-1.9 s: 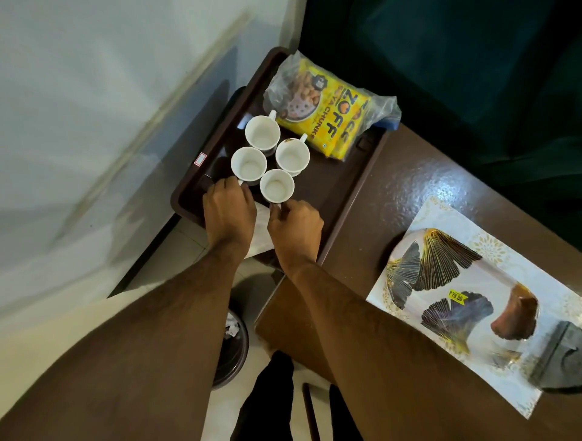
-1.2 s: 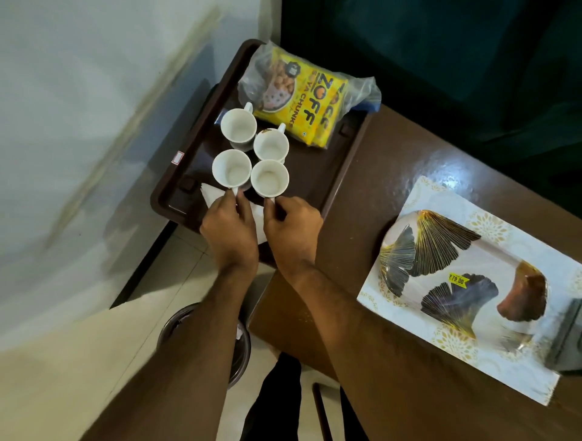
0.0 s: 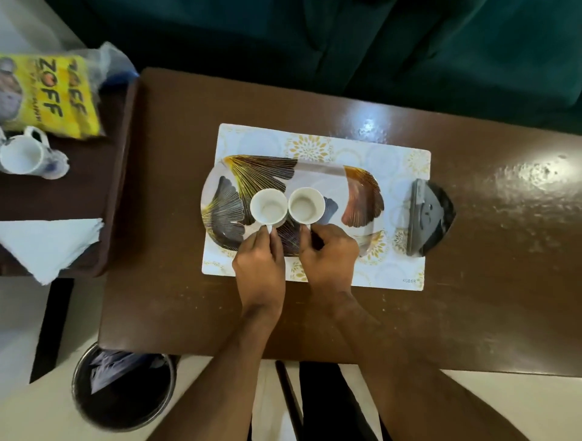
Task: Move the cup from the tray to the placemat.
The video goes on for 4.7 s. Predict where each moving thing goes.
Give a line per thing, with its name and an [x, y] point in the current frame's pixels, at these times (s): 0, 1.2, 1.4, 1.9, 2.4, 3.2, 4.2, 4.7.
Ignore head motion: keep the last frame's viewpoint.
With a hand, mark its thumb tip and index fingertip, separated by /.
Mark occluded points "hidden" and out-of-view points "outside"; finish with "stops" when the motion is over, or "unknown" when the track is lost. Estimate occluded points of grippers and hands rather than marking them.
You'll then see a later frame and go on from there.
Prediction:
white cup: [268, 207] [269, 219] stops
white cup: [306, 206] [312, 220] stops
white cup: outside outside outside outside outside outside outside [13, 158]
white cup: [27, 155] [27, 155] [27, 155] [27, 155] [27, 155] [27, 155] [26, 156] [51, 148]
left hand: [270, 230]/[269, 237] [267, 241]/[266, 248] [268, 241]/[266, 246] [270, 241]/[268, 244] [241, 235]/[228, 226] [20, 175]/[26, 173] outside outside
right hand: [308, 227]/[310, 238] [309, 242]/[312, 251] [309, 242]/[312, 250] [309, 244]/[313, 255] [321, 222]/[325, 228] [92, 150]/[89, 146] [18, 133]/[19, 127] [73, 144]/[60, 136]

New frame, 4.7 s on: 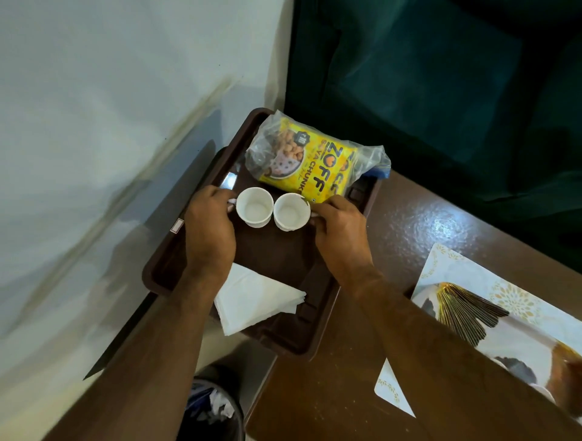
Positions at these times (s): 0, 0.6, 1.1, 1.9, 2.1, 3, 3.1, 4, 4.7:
white cup: [255, 206] [261, 206] [308, 212] [518, 293] [522, 304] [489, 337] [487, 335] [498, 338] [502, 339]
white cup: [292, 212] [300, 212] [347, 220] [557, 312] [556, 323] [530, 354] [529, 356] [539, 358] [540, 360]
left hand: [222, 204]/[231, 199] [260, 223]/[256, 239] [307, 236]/[308, 254] [514, 316]/[498, 328] [513, 323]/[495, 332] [455, 321]/[471, 321] [451, 310]/[473, 311] [486, 311]/[504, 317] [498, 313]/[509, 314]
right hand: [319, 220]/[312, 209] [305, 231]/[308, 237] [351, 245]/[350, 251] [560, 337]/[557, 338] [560, 350]/[562, 350] [553, 374]/[551, 369] [558, 367]/[552, 358] [555, 339]/[539, 328] [555, 340]/[536, 328]

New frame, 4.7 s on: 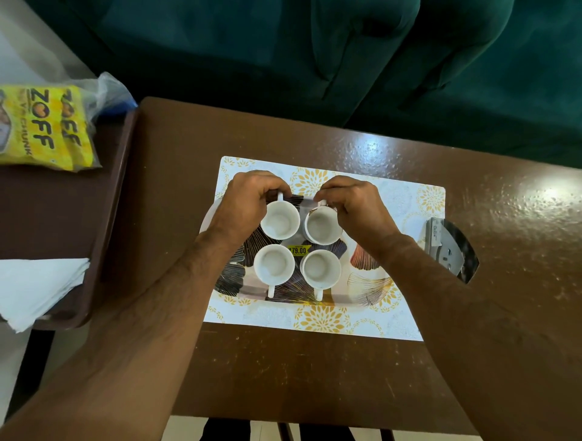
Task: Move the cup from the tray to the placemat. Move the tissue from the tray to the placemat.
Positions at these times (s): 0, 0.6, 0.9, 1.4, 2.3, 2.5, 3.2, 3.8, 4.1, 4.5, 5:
folded white tissues: [33, 286] [33, 286] [33, 286] [33, 286] [33, 286] [33, 286] [20, 279] [12, 270] [8, 244] [20, 258] [22, 255]
left hand: [263, 198]/[286, 194] [259, 195]/[285, 184] [267, 176]/[272, 170] [193, 163]/[179, 139] [0, 287]/outside [23, 306]/outside [41, 313]/outside [30, 304]/outside outside outside outside
right hand: [340, 201]/[320, 197] [340, 203]/[319, 191] [350, 194]/[326, 174] [252, 172]/[265, 138] [16, 272]/[19, 232] [14, 284]/[16, 248] [23, 285]/[30, 265] [21, 277]/[20, 257] [20, 236]/[13, 226] outside/[24, 217] [45, 291]/[28, 229]

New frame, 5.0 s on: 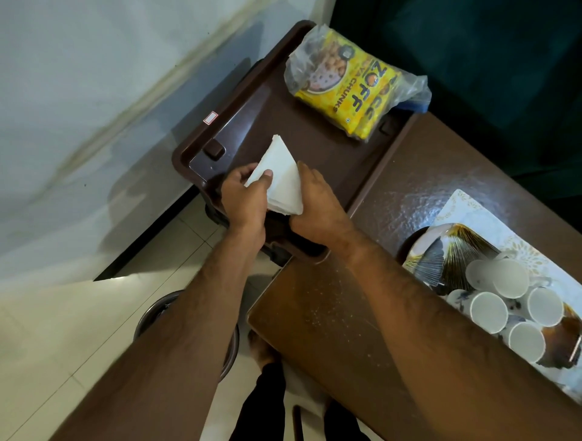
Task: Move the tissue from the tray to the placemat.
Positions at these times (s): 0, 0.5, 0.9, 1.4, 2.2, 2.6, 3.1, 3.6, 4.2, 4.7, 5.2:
folded white tissues: [280, 177] [280, 165] [290, 170] [310, 157] [530, 214] outside outside outside outside outside outside
left hand: [270, 173]/[260, 166] [251, 150]/[258, 151] [272, 180]/[280, 148] [277, 161]/[290, 139] [491, 194]/[512, 187] outside outside outside outside outside outside
right hand: [287, 217]/[302, 161] [300, 193]/[297, 177] [306, 190]/[304, 171] [332, 183]/[331, 167] [527, 238]/[549, 226] outside outside outside outside outside outside

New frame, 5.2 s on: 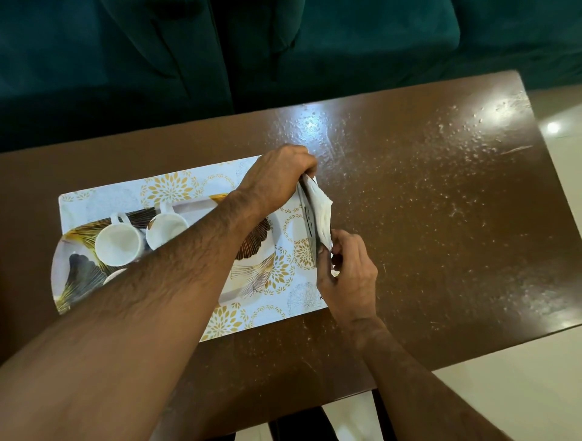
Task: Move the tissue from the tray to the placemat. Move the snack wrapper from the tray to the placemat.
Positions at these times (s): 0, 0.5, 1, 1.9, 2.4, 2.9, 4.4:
folded white tissues: [320, 209] [320, 209] [311, 194] [311, 194] hidden hidden hidden
left hand: [285, 172]/[306, 176] [282, 178]/[308, 174] [271, 174]/[281, 149] outside outside outside outside
right hand: [326, 245]/[331, 236] [323, 242]/[331, 232] [315, 200]/[341, 182] outside outside outside outside

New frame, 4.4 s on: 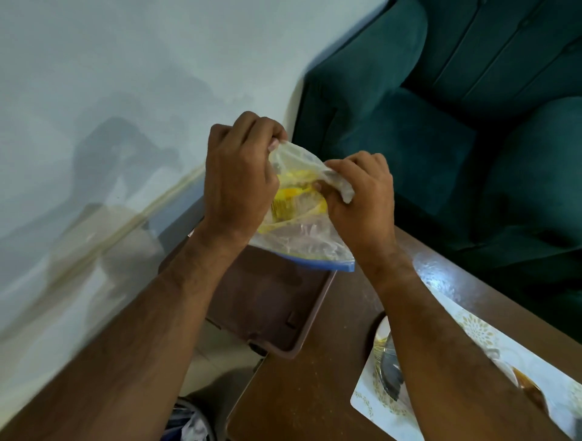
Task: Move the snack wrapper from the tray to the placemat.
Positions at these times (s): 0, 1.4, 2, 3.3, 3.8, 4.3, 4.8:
clear plastic zip bag: [302, 207] [294, 179] [249, 241] [104, 378] outside outside outside
yellow Zoff snack packets: [296, 198] [302, 226] [307, 228] [307, 228] [307, 228] [307, 228] hidden
left hand: [257, 143]/[276, 140] [261, 176]/[238, 171] [215, 225]/[214, 223] [100, 367]/[106, 363] [117, 432]/outside outside outside
right hand: [316, 181]/[327, 165] [329, 199]/[334, 191] [266, 234]/[274, 209] [107, 364]/[119, 343] outside/[127, 412] outside outside

